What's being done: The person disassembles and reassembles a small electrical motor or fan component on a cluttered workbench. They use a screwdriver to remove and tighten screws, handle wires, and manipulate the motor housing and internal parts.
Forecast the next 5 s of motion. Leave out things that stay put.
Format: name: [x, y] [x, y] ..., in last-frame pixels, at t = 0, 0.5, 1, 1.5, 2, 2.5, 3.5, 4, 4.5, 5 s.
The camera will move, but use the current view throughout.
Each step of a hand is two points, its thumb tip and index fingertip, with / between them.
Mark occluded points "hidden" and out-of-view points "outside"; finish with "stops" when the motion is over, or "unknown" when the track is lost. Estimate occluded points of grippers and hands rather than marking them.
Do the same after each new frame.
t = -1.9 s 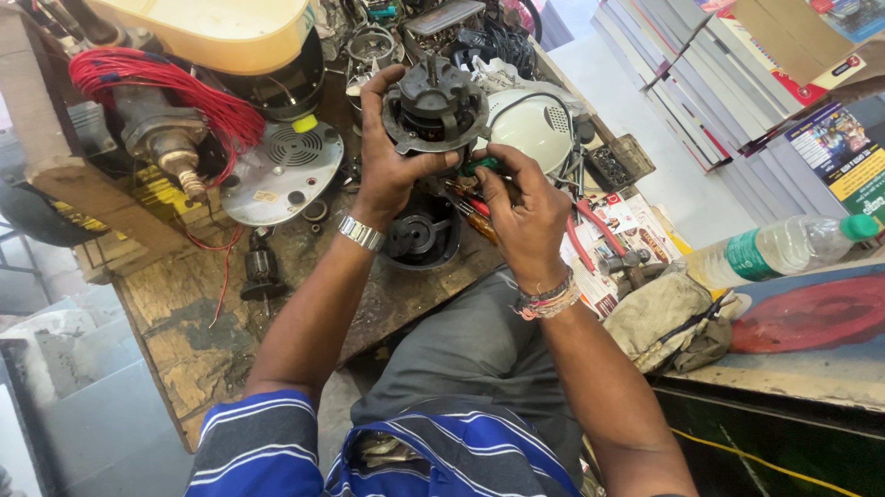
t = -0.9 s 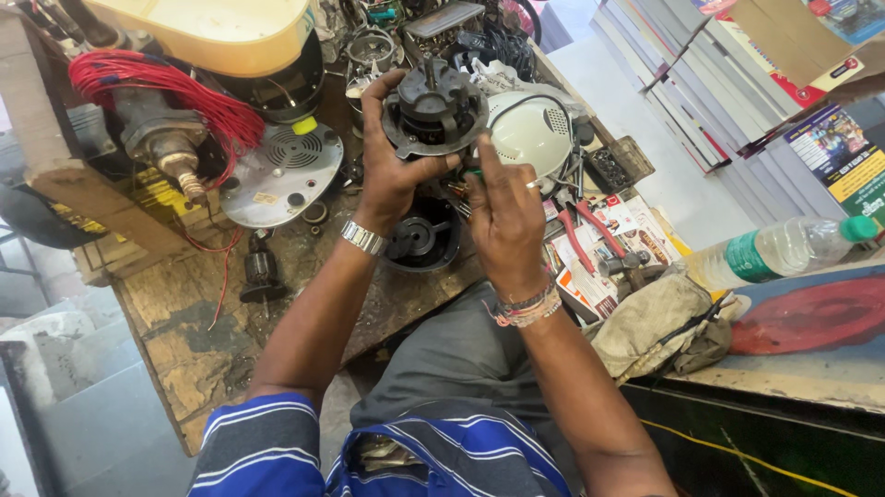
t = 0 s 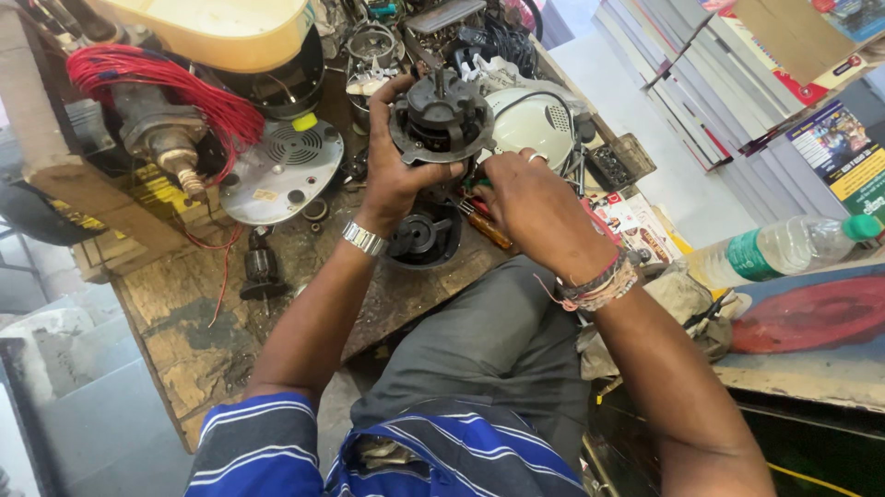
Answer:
green-handled screwdriver: [477, 179] [473, 178] [471, 176] hidden hidden hidden [461, 217] [481, 212] [512, 169] [496, 169]
left hand: [459, 169]/[409, 79] [458, 170]/[409, 76] [456, 169]/[405, 74] [451, 175]/[406, 74] [456, 175]/[406, 72] [464, 179]/[409, 77] [450, 162]/[411, 81] [441, 153]/[404, 80] [450, 159]/[410, 85] [453, 162]/[414, 88]
right hand: [483, 197]/[492, 179] [489, 189]/[489, 171] [483, 185]/[488, 174] [475, 186]/[498, 189] [471, 188]/[487, 184] [491, 178]/[501, 186] [444, 215]/[454, 195] [476, 222]/[485, 204] [498, 175]/[518, 136] [486, 173]/[502, 134]

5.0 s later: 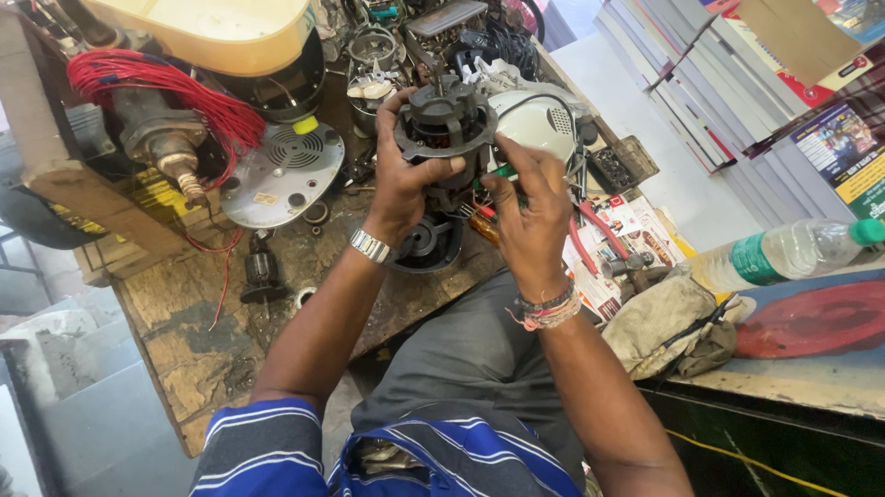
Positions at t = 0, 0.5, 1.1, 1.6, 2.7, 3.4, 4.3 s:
electric motor with wires: [444, 135] [445, 137] [446, 142] [443, 141] [436, 140] [433, 139] [427, 148]
green-handled screwdriver: [498, 173] [495, 176] [501, 174] [502, 176] [497, 184] [498, 183] [521, 190]
left hand: [454, 166]/[415, 91] [455, 169]/[416, 95] [457, 174]/[416, 99] [457, 172]/[415, 98] [453, 180]/[404, 94] [448, 179]/[398, 91] [438, 172]/[393, 105]
right hand: [487, 176]/[504, 137] [496, 174]/[502, 138] [488, 179]/[497, 145] [495, 181]/[507, 143] [490, 186]/[496, 159] [491, 185]/[489, 162] [527, 186]/[534, 162]

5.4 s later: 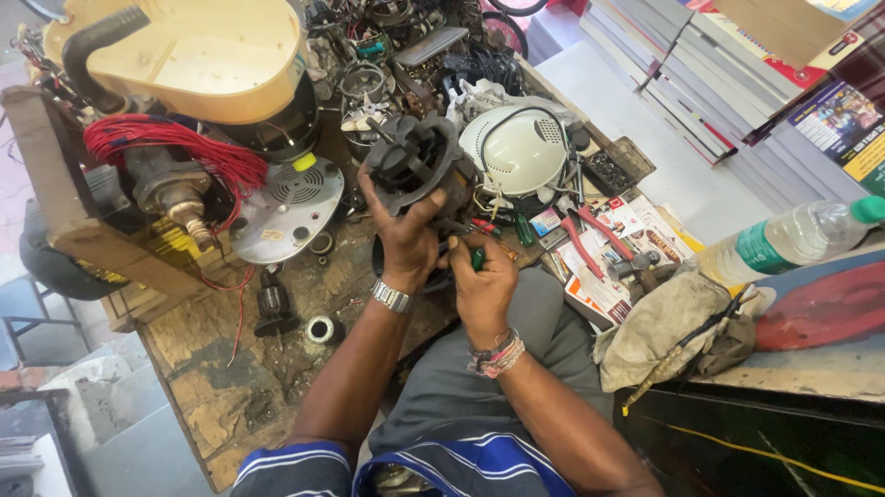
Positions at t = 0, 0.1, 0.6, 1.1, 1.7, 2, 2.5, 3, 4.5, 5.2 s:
electric motor with wires: [419, 171] [418, 170] [415, 174] [384, 197] [393, 199] [397, 188] [417, 167] [416, 165] [422, 177] [409, 172]
green-handled screwdriver: [476, 257] [472, 258] [467, 258] [572, 227] [604, 209] stops
orange-handled screwdriver: [503, 250] [503, 250] [503, 250] [503, 250] [503, 250] [493, 236] [524, 183] [494, 179] [424, 215] [456, 197]
left hand: [434, 200]/[381, 151] [433, 198]/[382, 147] [423, 204]/[376, 153] [396, 225]/[341, 164] [404, 217]/[359, 169] [411, 213]/[363, 154] [434, 200]/[384, 132] [433, 199]/[384, 128] [443, 207]/[393, 139] [426, 203]/[375, 138]
right hand: [452, 240]/[452, 247] [451, 240]/[450, 246] [442, 244]/[441, 253] [544, 258]/[532, 245] [512, 255]/[516, 239] [494, 253]/[500, 231] [555, 192]/[617, 132] [536, 184]/[581, 139] [475, 223]/[508, 153] [507, 205]/[540, 156]

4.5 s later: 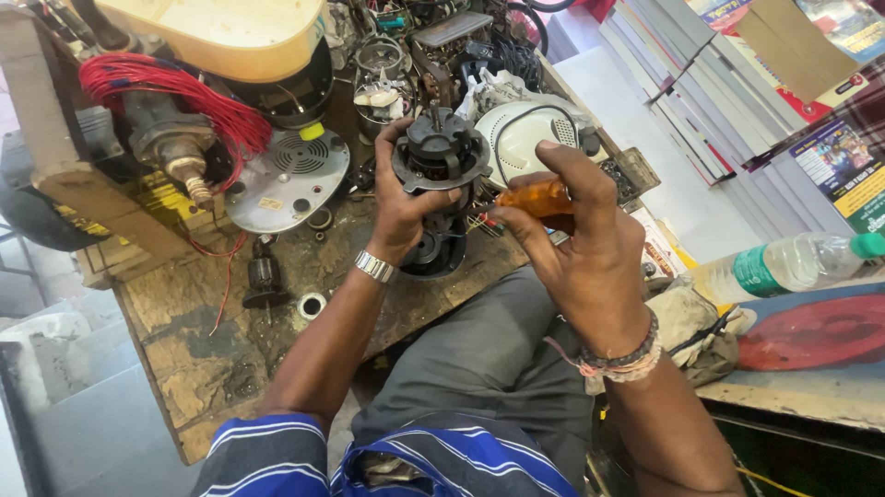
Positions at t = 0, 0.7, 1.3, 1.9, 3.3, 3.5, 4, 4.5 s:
electric motor with wires: [440, 163] [426, 153] [373, 143] [378, 122] [396, 174] [433, 153] [423, 208] [419, 229]
orange-handled screwdriver: [536, 202] [551, 192] [537, 257] [543, 248] stops
left hand: [459, 196]/[414, 120] [441, 190]/[395, 116] [352, 152]/[330, 120] [345, 133]/[346, 107] [394, 105]/[438, 144] [384, 88]/[404, 155] [416, 169]/[411, 216] [408, 218]/[399, 184]
right hand: [500, 216]/[551, 148] [536, 202]/[580, 156] [535, 273]/[513, 252] [406, 246]/[408, 226] [436, 221]/[441, 140] [419, 206]/[468, 113] [417, 234]/[445, 181] [439, 263]/[451, 210]

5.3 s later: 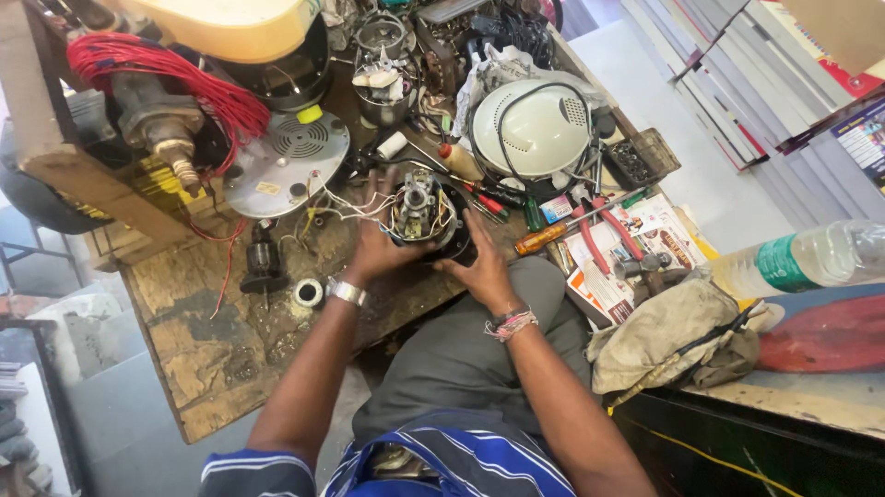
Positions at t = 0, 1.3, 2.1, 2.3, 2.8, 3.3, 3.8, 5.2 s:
electric motor with wires: [420, 211] [438, 205] stops
left hand: [432, 243]/[390, 172] [437, 267]/[386, 223] [403, 222]/[392, 202] [404, 193]/[403, 180] [401, 180]/[416, 149] [360, 160]/[383, 110] [373, 143]/[380, 94] [383, 188]/[400, 190]
right hand: [438, 263]/[468, 208] [493, 219]/[497, 200] [494, 216]/[495, 197] [490, 239]/[489, 228] [479, 255]/[482, 265] [465, 165]/[467, 145] [420, 161]/[426, 159] [498, 229]/[497, 215]

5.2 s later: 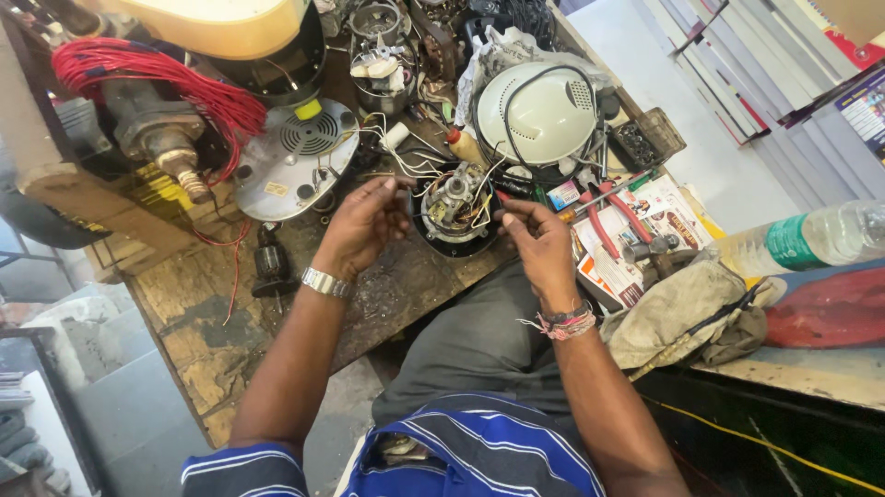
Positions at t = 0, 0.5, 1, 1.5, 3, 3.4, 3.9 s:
electric motor with wires: [455, 204] [455, 204] [455, 204] [455, 204] [457, 189] [406, 150] [400, 214]
black round plastic housing: [456, 220] [456, 220] [456, 220] [456, 220] [456, 220] [462, 221] [482, 219]
left hand: [391, 183]/[408, 184] [401, 181]/[408, 186] [403, 188]/[396, 171] [434, 236]/[396, 193] [471, 207]/[427, 158] [400, 158]/[376, 128] [403, 215]/[385, 186]
right hand: [508, 218]/[506, 204] [507, 223]/[503, 211] [504, 209]/[501, 196] [501, 175]/[506, 151] [511, 213]/[514, 200] [480, 270]/[486, 211] [513, 260]/[516, 239]

